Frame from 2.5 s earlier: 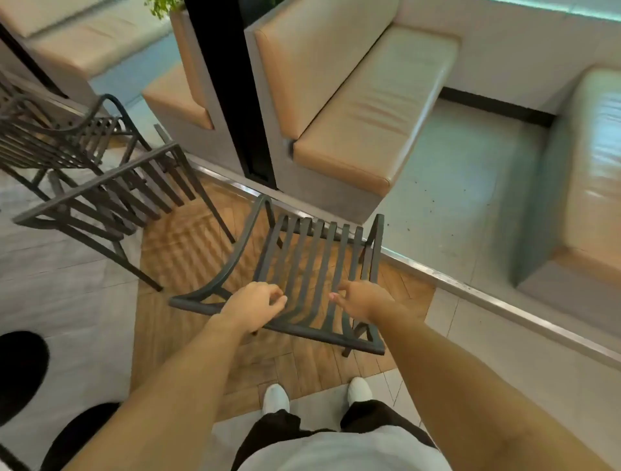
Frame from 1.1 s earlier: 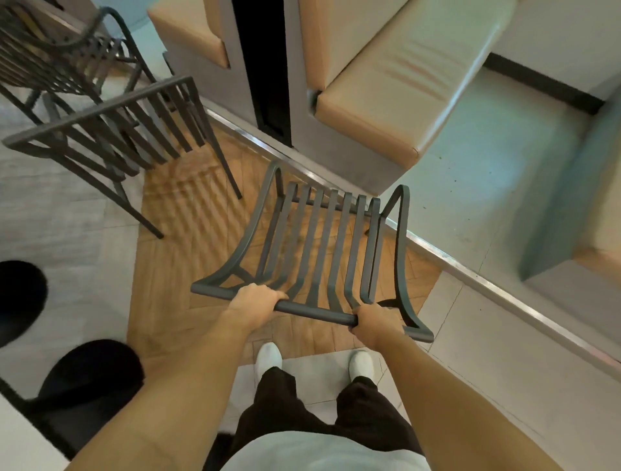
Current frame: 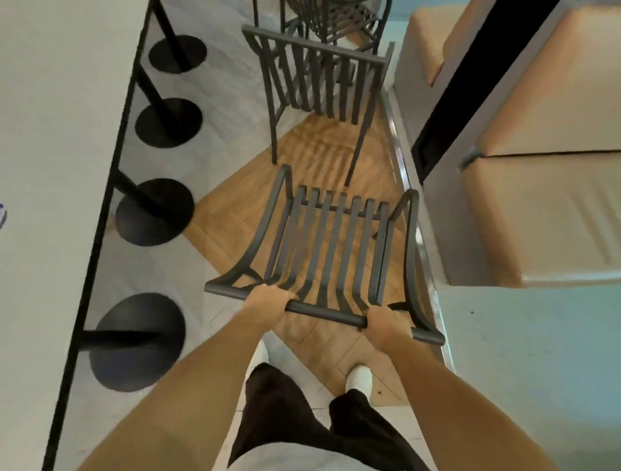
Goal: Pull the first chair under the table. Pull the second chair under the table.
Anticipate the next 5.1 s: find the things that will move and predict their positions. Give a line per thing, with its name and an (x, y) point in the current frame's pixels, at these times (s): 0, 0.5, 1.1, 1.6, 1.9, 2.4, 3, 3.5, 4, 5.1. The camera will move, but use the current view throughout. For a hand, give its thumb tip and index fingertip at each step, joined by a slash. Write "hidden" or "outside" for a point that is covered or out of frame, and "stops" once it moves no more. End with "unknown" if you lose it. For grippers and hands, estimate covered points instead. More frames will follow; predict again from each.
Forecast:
dark gray slatted armchair: (328, 257) (322, 265) (316, 282) (297, 319) (292, 341) (274, 354) (222, 349) (201, 350) (164, 238) (164, 238)
left hand: (284, 300)/(298, 295) (302, 326)/(312, 317) (340, 366)/(341, 342) (356, 409)/(351, 384) (372, 419)/(365, 395) (359, 420)/(348, 397) (280, 408)/(272, 391) (253, 392)/(242, 385) (241, 297)/(232, 301) (320, 56)/(312, 64)
right hand: (369, 324)/(367, 324) (394, 315)/(389, 314) (412, 296)/(400, 297) (396, 300)/(380, 308) (385, 298)/(372, 309) (357, 303)/(348, 311) (282, 296)/(277, 307) (257, 300)/(251, 308) (234, 238)/(240, 235) (354, 41)/(352, 47)

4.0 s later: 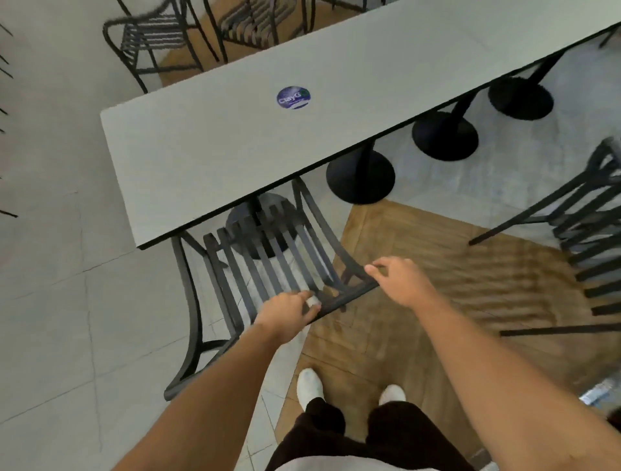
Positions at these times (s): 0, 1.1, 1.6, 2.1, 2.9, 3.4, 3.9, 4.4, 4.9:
dark gray slatted armchair: (587, 233) (587, 233) (609, 256) (594, 269) (569, 259) (542, 253) (514, 251) (485, 261) (467, 256)
left hand: (327, 301)/(319, 292) outside outside outside (606, 210)/(606, 216) (579, 248)/(574, 252) (564, 273)/(558, 273) (563, 317)/(556, 312) (551, 311)/(543, 304)
right hand: (374, 266)/(380, 267) outside outside outside outside outside outside outside/(615, 292) outside/(592, 279)

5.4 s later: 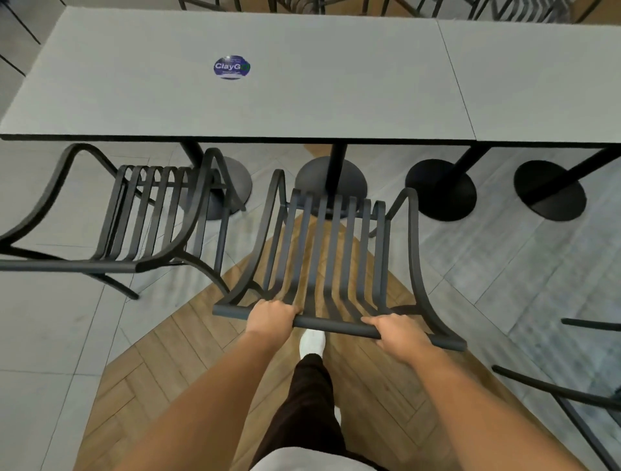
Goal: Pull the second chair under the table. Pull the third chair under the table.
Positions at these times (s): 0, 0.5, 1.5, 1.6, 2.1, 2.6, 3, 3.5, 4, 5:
dark gray slatted armchair: (333, 264) (340, 217) (356, 205) (457, 223) stops
dark gray slatted armchair: (577, 400) (577, 400) (577, 400) (577, 400) (577, 400) (577, 400) (577, 400) (577, 400) (577, 400) outside
left hand: (286, 310)/(300, 299) (300, 249)/(312, 244) (396, 230)/(388, 223) (421, 231)/(415, 228) (582, 324)/(568, 321) outside outside outside outside outside
right hand: (379, 332)/(362, 310) (384, 269)/(368, 254) (450, 240)/(452, 244) (474, 254)/(474, 260) outside outside outside outside outside outside

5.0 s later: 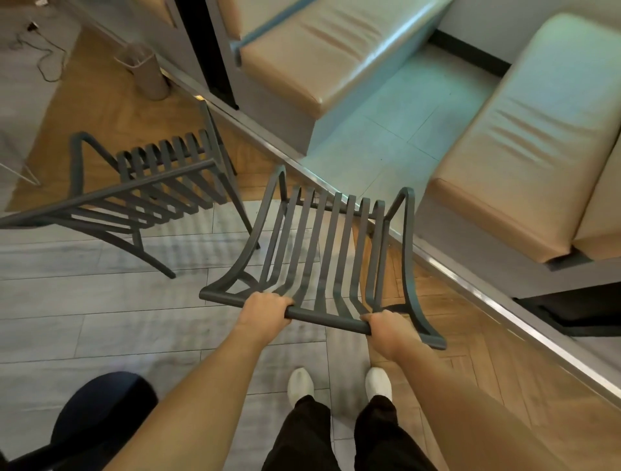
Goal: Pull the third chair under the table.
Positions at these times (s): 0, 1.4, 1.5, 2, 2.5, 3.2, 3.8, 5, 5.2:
dark gray slatted armchair: (325, 260) (328, 309) (328, 310) (334, 334) (333, 365) (377, 403) (362, 449) outside outside
left hand: (292, 310)/(293, 298) (396, 410)/(386, 396) (402, 412)/(392, 397) (445, 429)/(431, 417) (470, 431)/(445, 415) (536, 401)/(511, 397) (512, 456)/(498, 457) outside outside
right hand: (374, 329)/(364, 322) (455, 345)/(447, 347) (460, 338)/(448, 340) (465, 328)/(451, 337) (444, 314)/(434, 327) (447, 311)/(445, 323) (417, 370)/(412, 381) outside outside

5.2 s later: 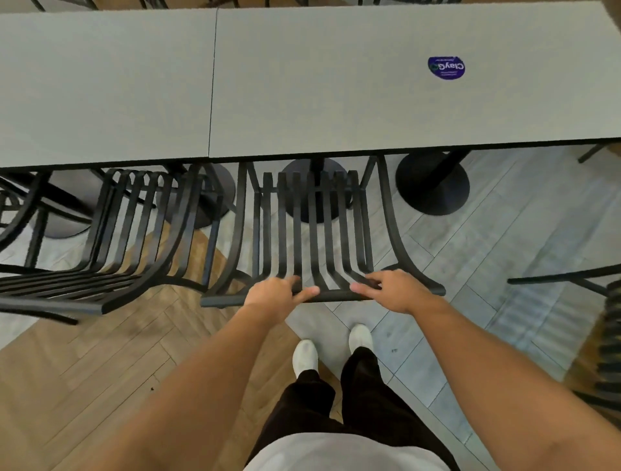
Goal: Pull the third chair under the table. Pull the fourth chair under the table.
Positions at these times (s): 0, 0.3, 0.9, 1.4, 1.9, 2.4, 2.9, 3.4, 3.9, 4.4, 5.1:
dark gray slatted armchair: (604, 325) (604, 325) (604, 325) (604, 325) (604, 325) outside outside outside outside outside (587, 306)
left hand: (321, 288)/(297, 279) (353, 267)/(337, 259) (536, 313)/(533, 296) outside outside outside outside outside outside outside (611, 350)/(602, 341)
right hand: (355, 283)/(370, 277) (419, 265)/(423, 270) (611, 373)/(611, 372) outside outside outside outside outside outside outside outside

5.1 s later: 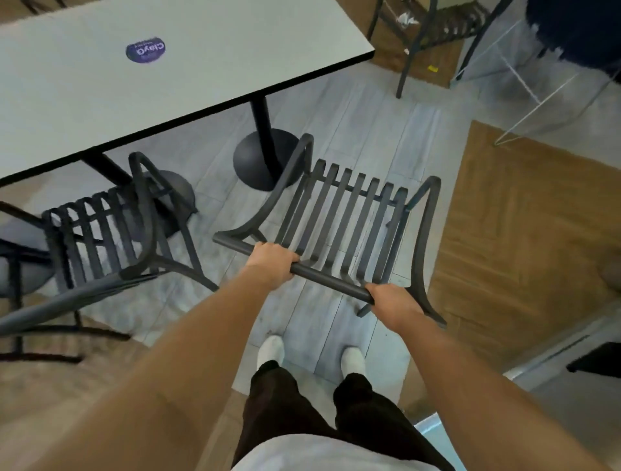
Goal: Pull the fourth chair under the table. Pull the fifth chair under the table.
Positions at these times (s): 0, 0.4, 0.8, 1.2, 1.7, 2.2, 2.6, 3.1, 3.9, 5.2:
dark gray slatted armchair: (340, 231) (322, 252) (309, 254) (309, 245) (297, 211) (284, 177) (288, 175) (288, 175) (288, 175) hidden
left hand: (293, 270)/(295, 263) (296, 325)/(295, 316) (303, 339)/(300, 325) (303, 319)/(300, 305) (290, 267)/(287, 256) (275, 217)/(273, 210) (302, 174)/(280, 188) (365, 105)/(355, 114) (408, 17)/(399, 31) outside
right hand: (378, 300)/(367, 295) (389, 321)/(376, 320) (392, 315)/(380, 313) (390, 295)/(376, 293) (373, 245)/(362, 242) (352, 197)/(338, 196) (347, 153)/(353, 153) (418, 119)/(418, 121) outside outside

